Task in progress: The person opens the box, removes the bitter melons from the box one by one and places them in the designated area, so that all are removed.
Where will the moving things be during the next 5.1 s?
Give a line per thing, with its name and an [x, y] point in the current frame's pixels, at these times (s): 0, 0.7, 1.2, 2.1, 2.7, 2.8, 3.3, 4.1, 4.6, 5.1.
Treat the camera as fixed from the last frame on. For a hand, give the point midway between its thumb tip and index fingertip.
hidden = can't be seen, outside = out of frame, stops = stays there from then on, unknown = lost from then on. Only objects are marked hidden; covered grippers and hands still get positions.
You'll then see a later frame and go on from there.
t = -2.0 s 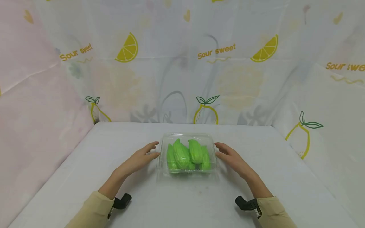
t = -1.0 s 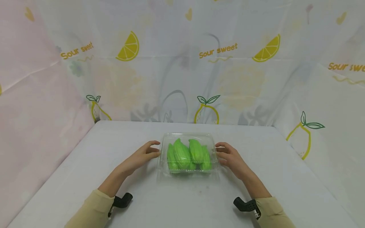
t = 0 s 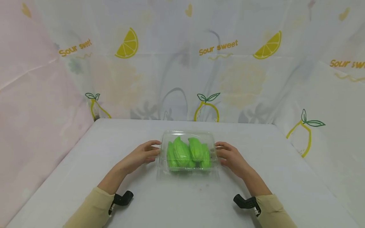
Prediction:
left hand: [157, 147] [156, 148] [155, 152] stops
right hand: [212, 149] [212, 152] [213, 153] [211, 156] [212, 156] [212, 157] [212, 158] stops

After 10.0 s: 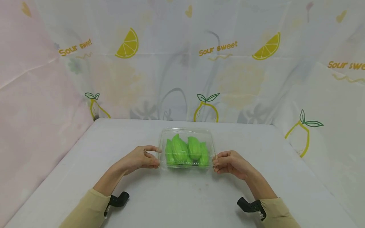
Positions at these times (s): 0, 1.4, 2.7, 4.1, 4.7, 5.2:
left hand: [157, 157] [156, 156] [154, 149] stops
right hand: [212, 163] [212, 162] [214, 140] [213, 133] [212, 129] [210, 129]

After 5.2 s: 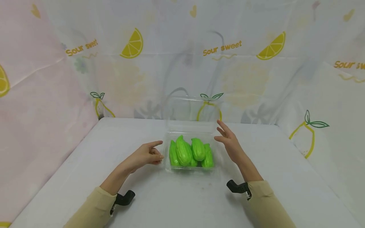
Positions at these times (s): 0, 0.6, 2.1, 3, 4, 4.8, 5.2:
left hand: [159, 149] [159, 151] [160, 154] [161, 155] [160, 160] stops
right hand: [214, 128] [214, 129] [213, 138] [213, 138] [211, 132] [193, 152] [191, 155]

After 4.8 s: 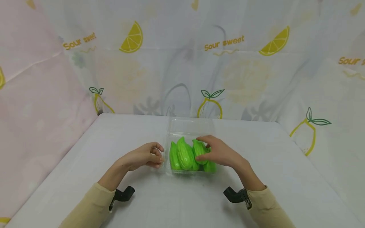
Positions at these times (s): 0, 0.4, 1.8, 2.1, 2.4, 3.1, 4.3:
green bitter melon: [200, 152] [199, 152] [201, 144] [203, 137] [209, 133] [221, 128] [223, 136]
right hand: [193, 149] [192, 153] [197, 145] [201, 139] [206, 134] [219, 129] [220, 136]

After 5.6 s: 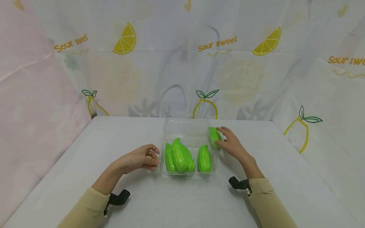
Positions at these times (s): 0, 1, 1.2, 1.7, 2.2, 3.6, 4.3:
green bitter melon: [179, 155] [179, 155] [179, 155] [179, 155] [179, 155] [181, 154] [185, 147]
right hand: [214, 135] [206, 131] [201, 134] [184, 147] [175, 152] [178, 155] [185, 148]

